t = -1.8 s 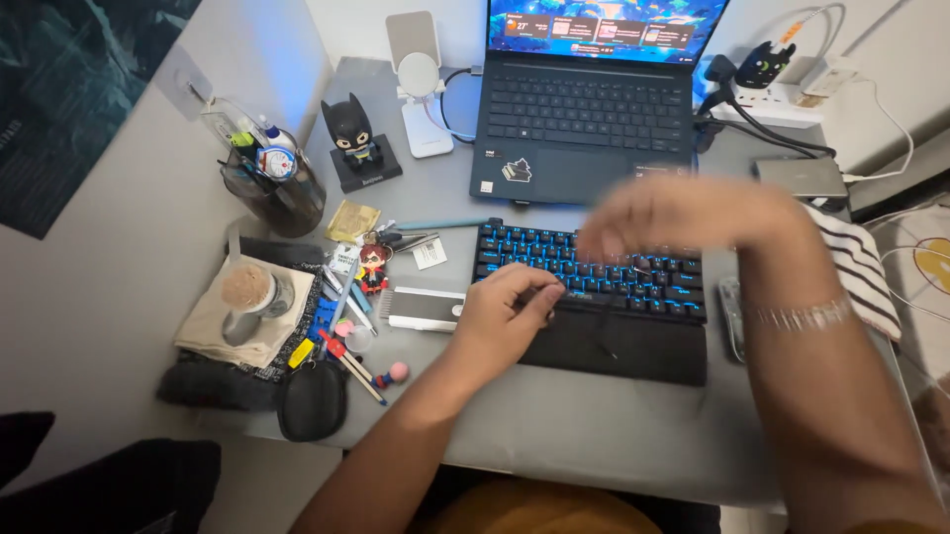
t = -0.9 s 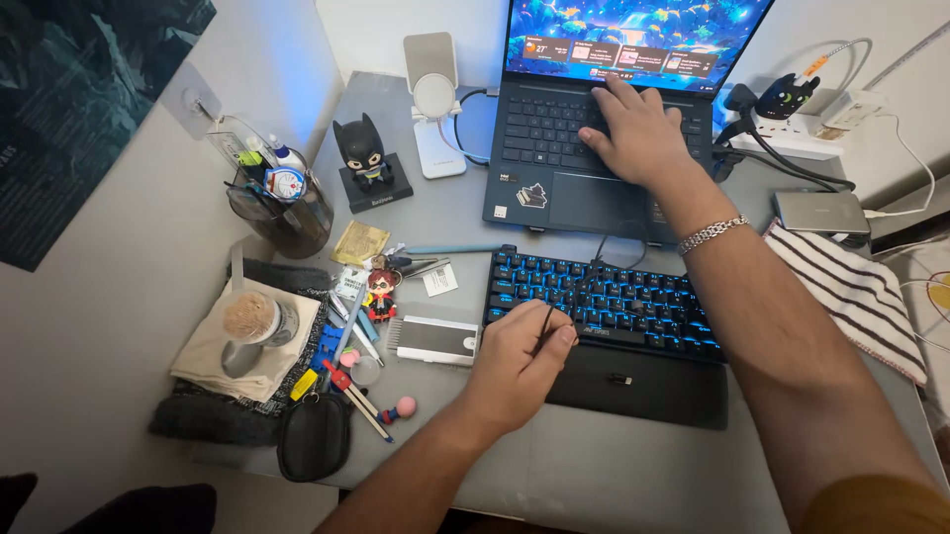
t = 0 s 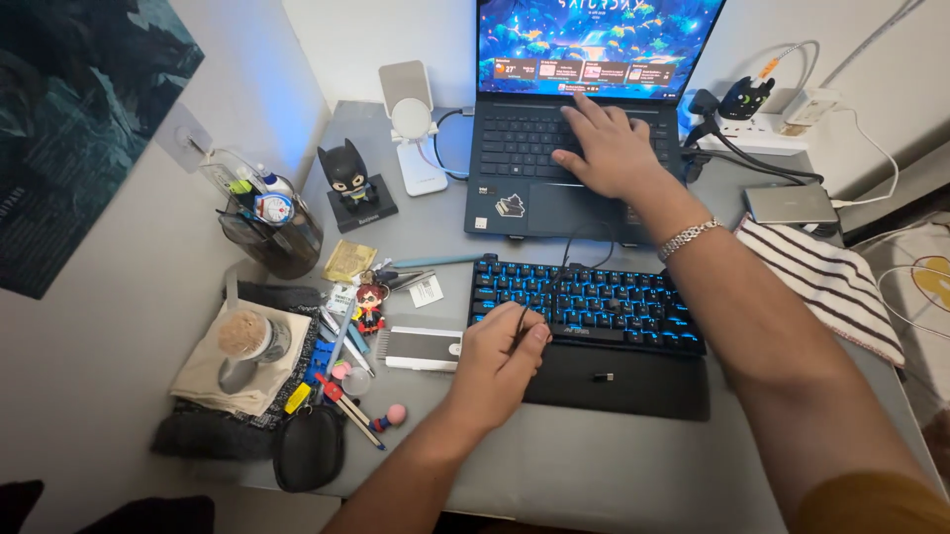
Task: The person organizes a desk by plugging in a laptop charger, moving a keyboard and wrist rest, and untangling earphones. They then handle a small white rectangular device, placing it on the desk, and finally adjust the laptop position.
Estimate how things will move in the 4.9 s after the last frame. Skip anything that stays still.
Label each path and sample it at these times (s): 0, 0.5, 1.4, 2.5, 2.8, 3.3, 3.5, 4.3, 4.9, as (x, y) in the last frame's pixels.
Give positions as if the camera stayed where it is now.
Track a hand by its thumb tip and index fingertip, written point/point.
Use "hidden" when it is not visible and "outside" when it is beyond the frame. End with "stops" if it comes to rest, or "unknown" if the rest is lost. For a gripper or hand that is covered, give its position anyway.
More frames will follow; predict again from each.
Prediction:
right hand: (555, 153)/(565, 110) (550, 149)/(563, 108) (570, 121)/(586, 87) (556, 137)/(568, 91) (552, 131)/(564, 81) (550, 135)/(563, 85) (551, 137)/(564, 88) (548, 140)/(560, 99) (559, 127)/(578, 89)

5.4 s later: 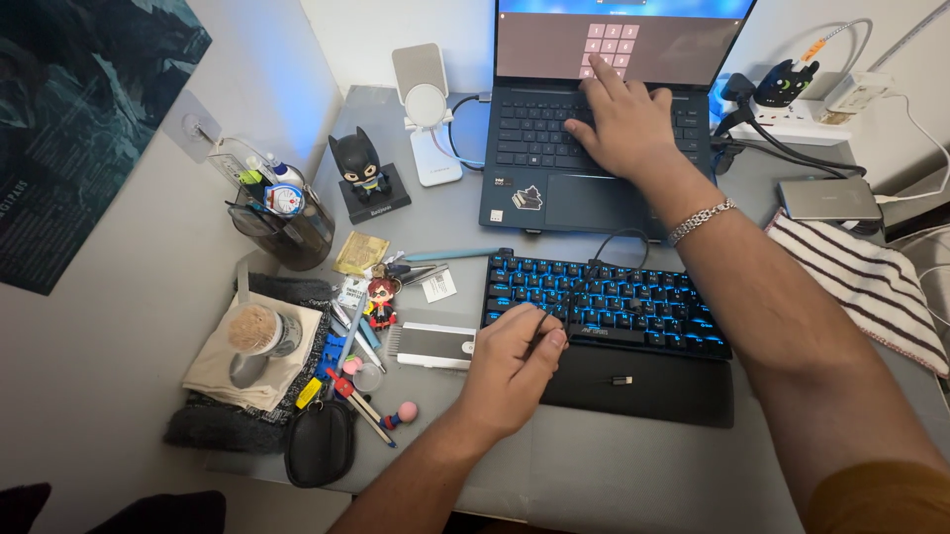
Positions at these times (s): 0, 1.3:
black wired earphones: (574, 300) (497, 252)
left hand: (555, 331)/(555, 353) (528, 261)/(499, 244)
right hand: (569, 123)/(587, 80) (522, 291)/(502, 232)

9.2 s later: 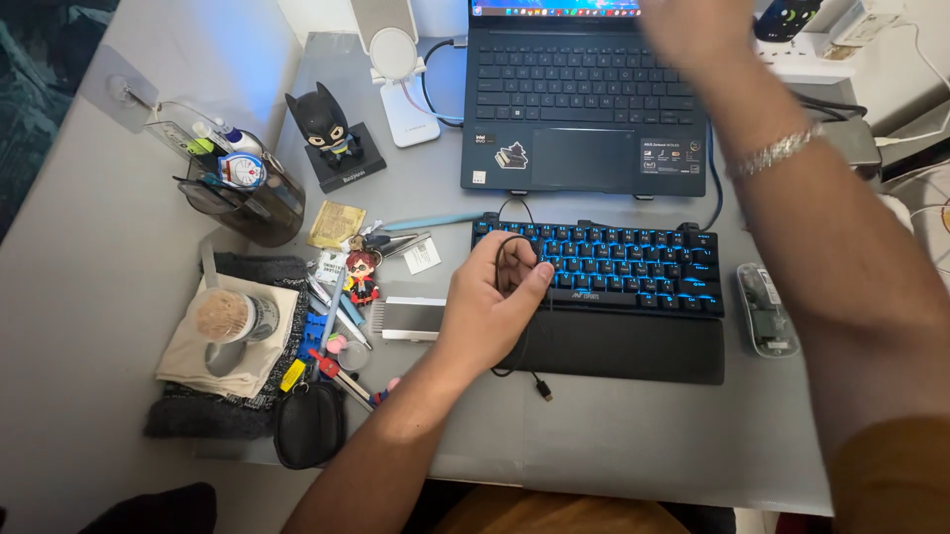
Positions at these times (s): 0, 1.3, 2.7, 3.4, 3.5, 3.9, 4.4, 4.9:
black wired earphones: (520, 274) (795, 428) (912, 500) outside outside (834, 482) (706, 483) (751, 465)
left hand: (542, 264)/(531, 263) (739, 435)/(717, 361) (870, 505)/(880, 497) (632, 471)/(634, 480) (662, 471)/(667, 474) (675, 475)/(663, 460) (712, 463)/(697, 404) (648, 409)/(677, 415)
right hand: (589, 16)/(601, 6) (787, 415)/(813, 411) (844, 472)/(936, 436) outside outside (847, 493)/(872, 438) (655, 529)/(697, 400) (878, 471)/(830, 461)

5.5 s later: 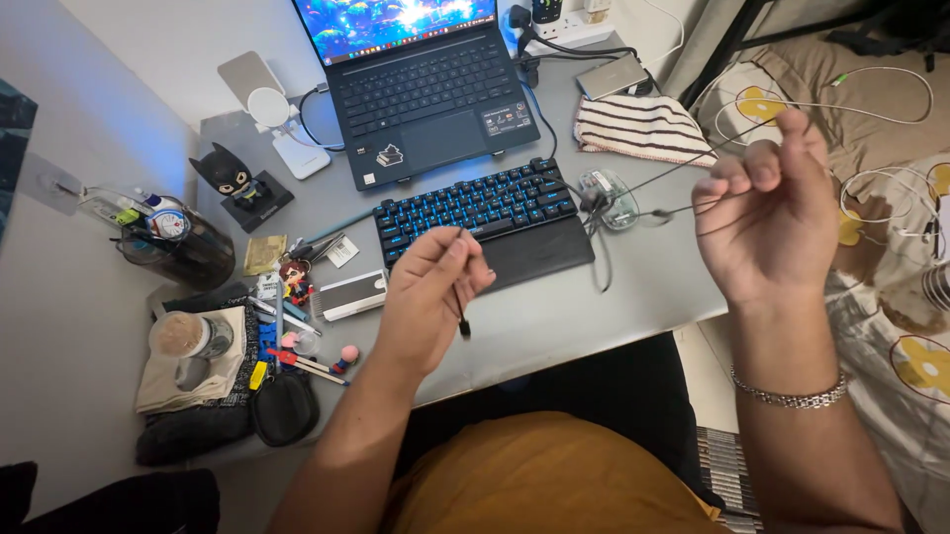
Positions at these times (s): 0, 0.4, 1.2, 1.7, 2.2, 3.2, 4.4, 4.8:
black wired earphones: (601, 215) (589, 230) (618, 200) (593, 233) (676, 204) (649, 264) (699, 100) (729, 112)
left hand: (462, 247)/(475, 249) (523, 237)/(550, 245) (356, 175)/(378, 183) (575, 230)/(577, 204) (466, 163)/(547, 161) (620, 195)/(585, 233) (391, 152)/(392, 168) (405, 70)/(412, 95)
right hand: (789, 138)/(788, 124) (596, 252)/(615, 186) (688, 187)/(672, 202) (619, 199)/(592, 209) (781, 151)/(753, 162) (654, 221)/(644, 135) unknown

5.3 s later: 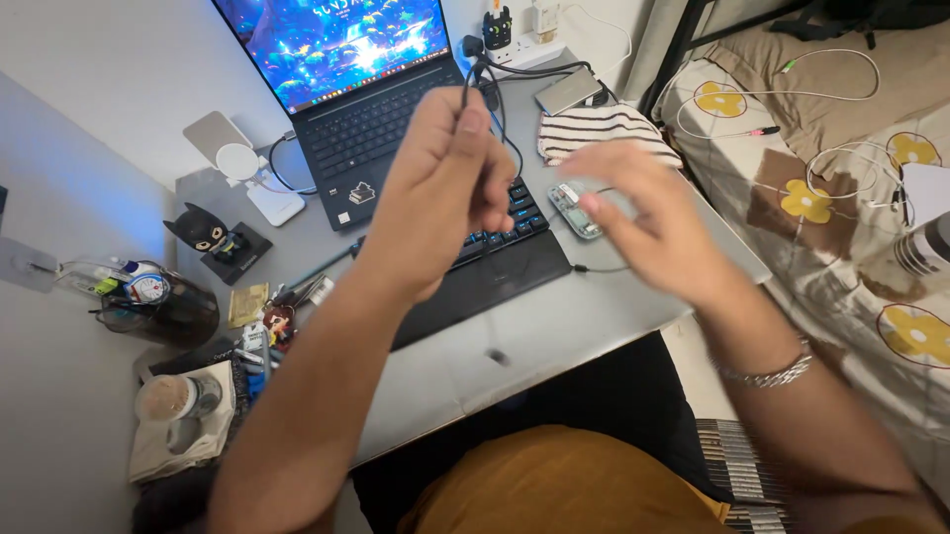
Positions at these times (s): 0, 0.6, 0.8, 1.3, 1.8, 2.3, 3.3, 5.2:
black wired earphones: (497, 193) (548, 229) (537, 252) (561, 270) (566, 248) (567, 234) (583, 242) (490, 193)
left hand: (477, 109)/(488, 138) (531, 233)/(513, 188) (535, 264)/(519, 226) (478, 243)/(508, 250) (414, 233)/(428, 187) (444, 237)/(460, 190) (577, 341)/(558, 294) (324, 280)/(332, 282)
right hand: (589, 201)/(564, 172) (538, 225)/(534, 224) (530, 233)/(528, 228) (585, 198)/(576, 199) (688, 193)/(688, 172) (620, 218)/(615, 205) (556, 311)/(530, 273) unknown

